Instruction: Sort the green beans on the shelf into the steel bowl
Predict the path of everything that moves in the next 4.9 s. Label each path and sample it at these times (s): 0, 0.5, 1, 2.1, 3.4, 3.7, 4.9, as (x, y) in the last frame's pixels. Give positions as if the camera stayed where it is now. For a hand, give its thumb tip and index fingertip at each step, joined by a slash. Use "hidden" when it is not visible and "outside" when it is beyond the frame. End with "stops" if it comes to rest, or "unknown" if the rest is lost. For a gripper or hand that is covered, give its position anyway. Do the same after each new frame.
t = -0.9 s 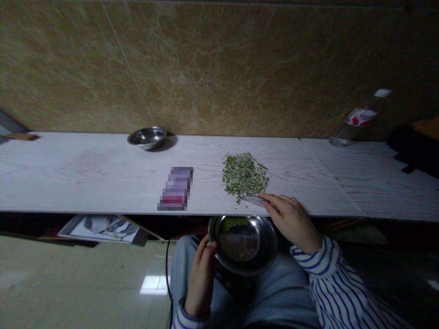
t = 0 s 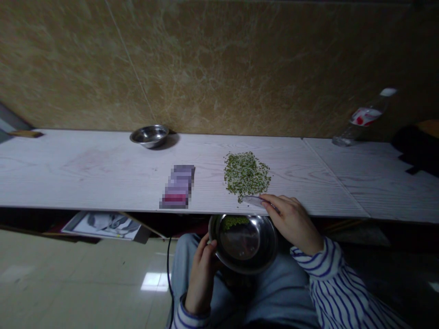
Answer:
small clear scraper: (253, 199) (254, 198) (250, 200) (246, 197) (244, 194) (235, 193) (248, 181)
right hand: (266, 202)/(257, 198) (264, 200)/(257, 196) (261, 201)/(254, 197) (256, 198)/(248, 193) (255, 198)/(248, 193) (243, 195)/(236, 190) (256, 183)/(251, 178)

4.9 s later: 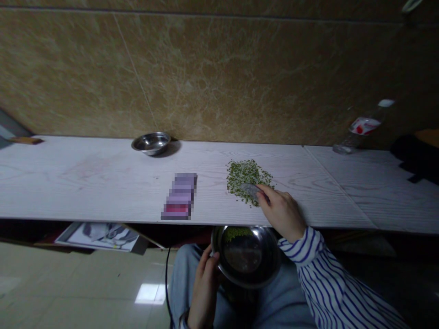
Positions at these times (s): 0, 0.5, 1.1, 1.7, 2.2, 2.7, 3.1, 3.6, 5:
large steel bowl: (246, 256) (244, 255) (244, 255) (244, 255) (244, 255) (245, 255) (244, 255) (244, 254) (230, 251)
small clear scraper: (251, 190) (242, 194) (243, 199) (241, 204) (242, 207) (242, 208) (241, 206) (242, 206) (235, 198)
left hand: (214, 251)/(216, 242) (214, 250)/(216, 242) (212, 251)/(215, 242) (212, 251)/(214, 242) (213, 252)/(216, 242) (213, 251)/(216, 241) (213, 251)/(216, 241) (213, 251)/(215, 242) (201, 247)/(204, 240)
right hand: (260, 193)/(254, 187) (252, 198)/(246, 192) (255, 205)/(247, 199) (255, 210)/(247, 204) (255, 214)/(247, 207) (257, 214)/(249, 207) (256, 212)/(248, 206) (256, 212)/(247, 207) (246, 203)/(240, 197)

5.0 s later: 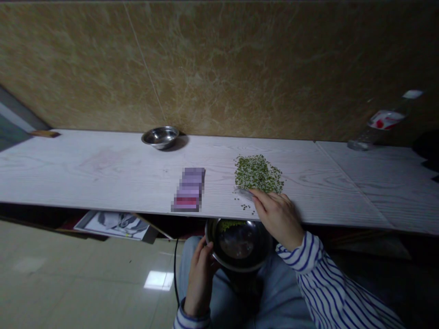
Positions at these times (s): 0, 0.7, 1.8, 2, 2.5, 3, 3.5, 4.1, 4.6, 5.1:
large steel bowl: (238, 244) (239, 244) (235, 243) (230, 242) (235, 242) (244, 245) (237, 244) (235, 249) (255, 254) (257, 247)
small clear scraper: (244, 193) (245, 197) (240, 194) (241, 196) (239, 206) (246, 207) (235, 198) (240, 214) (270, 210) (275, 182)
left hand: (210, 239)/(212, 232) (212, 241)/(213, 234) (208, 239)/(210, 233) (203, 239)/(205, 232) (207, 237)/(208, 231) (219, 239)/(219, 230) (211, 239)/(211, 230) (204, 247)/(210, 240) (226, 252)/(226, 242) (227, 246)/(227, 237)
right hand: (255, 198)/(248, 192) (256, 202)/(249, 196) (253, 199)/(245, 194) (254, 198)/(245, 194) (254, 206)/(245, 205) (258, 214)/(250, 207) (246, 202)/(239, 197) (253, 219)/(245, 213) (285, 218)/(275, 208) (287, 186)/(280, 180)

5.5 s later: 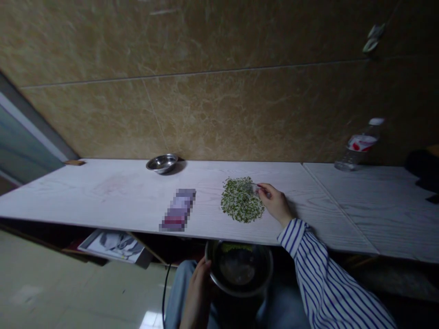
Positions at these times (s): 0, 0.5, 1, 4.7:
small clear scraper: (252, 188) (249, 189) (247, 189) (242, 206)
right hand: (259, 191)/(254, 185) (257, 192)/(251, 186) (256, 192)/(250, 186) (250, 208)/(243, 202)

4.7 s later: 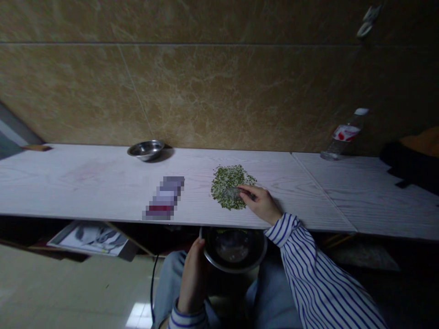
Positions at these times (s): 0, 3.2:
small clear scraper: (233, 192) (236, 206)
right hand: (241, 194)/(234, 188) (246, 210)/(240, 204)

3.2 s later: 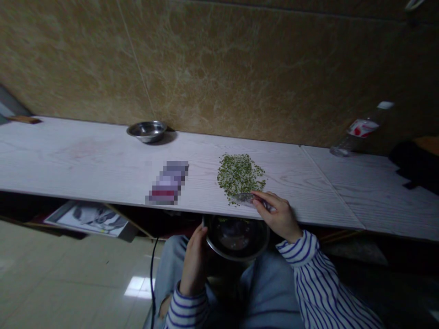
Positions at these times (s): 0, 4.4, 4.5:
large steel bowl: (235, 236) (227, 233) (227, 233)
right hand: (255, 200)/(249, 194) (245, 195)/(241, 186) (245, 195)/(240, 186)

